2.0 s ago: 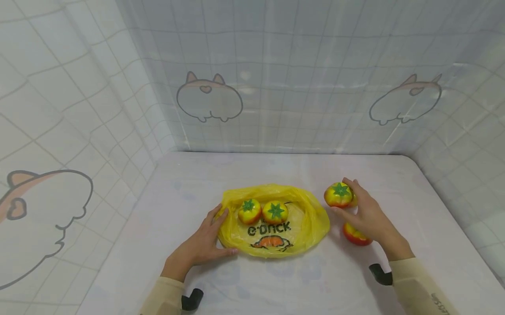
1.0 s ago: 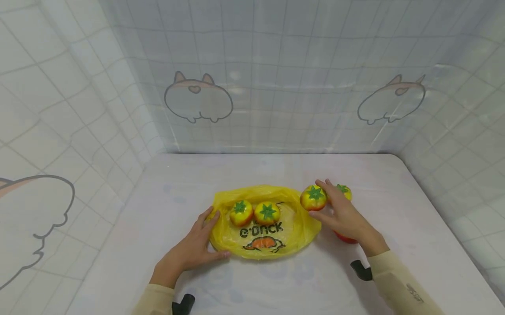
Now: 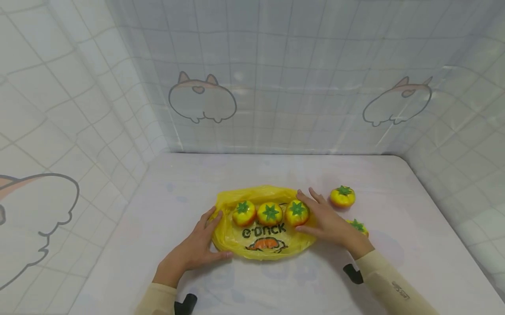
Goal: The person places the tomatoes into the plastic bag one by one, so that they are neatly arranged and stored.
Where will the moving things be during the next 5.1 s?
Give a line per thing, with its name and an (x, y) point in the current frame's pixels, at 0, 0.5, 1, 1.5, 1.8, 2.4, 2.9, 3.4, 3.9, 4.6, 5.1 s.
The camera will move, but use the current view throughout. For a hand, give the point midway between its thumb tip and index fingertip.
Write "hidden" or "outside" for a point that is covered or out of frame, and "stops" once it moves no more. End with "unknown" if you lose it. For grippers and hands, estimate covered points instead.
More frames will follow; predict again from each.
right hand: (290, 213) (287, 216) (287, 216) (296, 204) (304, 198) (324, 187) (333, 188) (337, 187) (336, 190) (333, 191) unknown

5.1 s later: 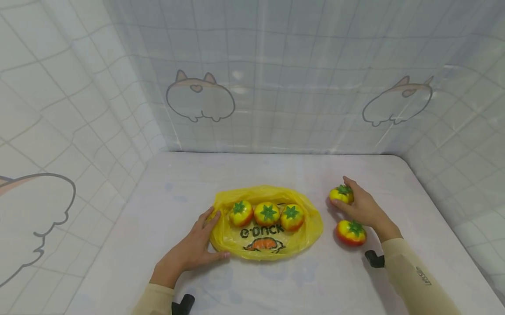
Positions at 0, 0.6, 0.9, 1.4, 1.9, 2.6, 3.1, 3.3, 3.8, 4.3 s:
yellow-red tomato: (340, 195) (339, 194) (334, 193) (323, 194) (310, 199) (285, 210) (271, 217) (267, 222) (256, 228) (255, 231)

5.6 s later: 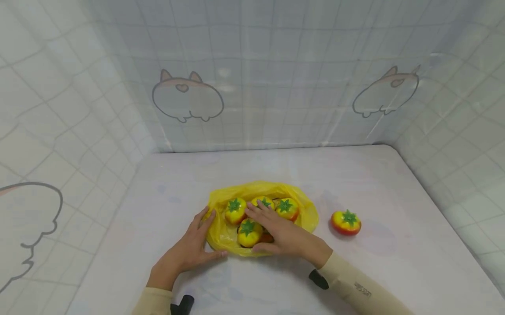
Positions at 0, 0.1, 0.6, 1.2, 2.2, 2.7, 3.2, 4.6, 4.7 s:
right hand: (242, 232) (244, 229) (248, 225) (254, 217) (271, 208) (282, 208) (299, 208) (334, 216) (335, 216)

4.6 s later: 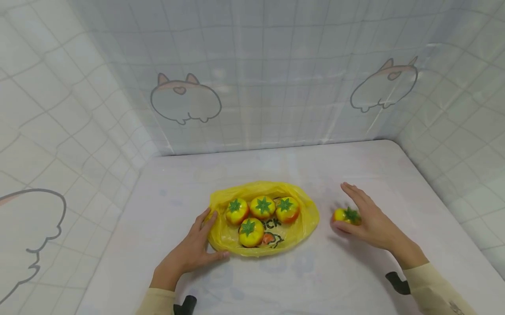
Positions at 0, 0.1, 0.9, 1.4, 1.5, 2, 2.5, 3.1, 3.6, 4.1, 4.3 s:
yellow-red tomato: (346, 220) (346, 220) (346, 220) (346, 220) (346, 223) (346, 221) (344, 215) (341, 212) (332, 209) (325, 206) (321, 206)
right hand: (333, 207) (334, 207) (342, 214) (339, 220) (339, 221) (337, 222) (337, 217) (333, 213) (325, 209) (318, 207) (314, 206)

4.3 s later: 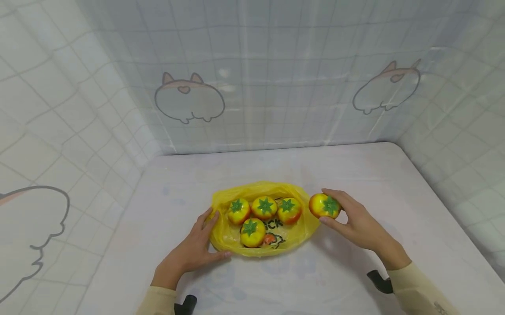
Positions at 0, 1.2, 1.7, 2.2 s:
yellow-red tomato: (324, 207) (300, 213) (286, 222) (278, 231)
right hand: (316, 207) (291, 214) (277, 224) (270, 234)

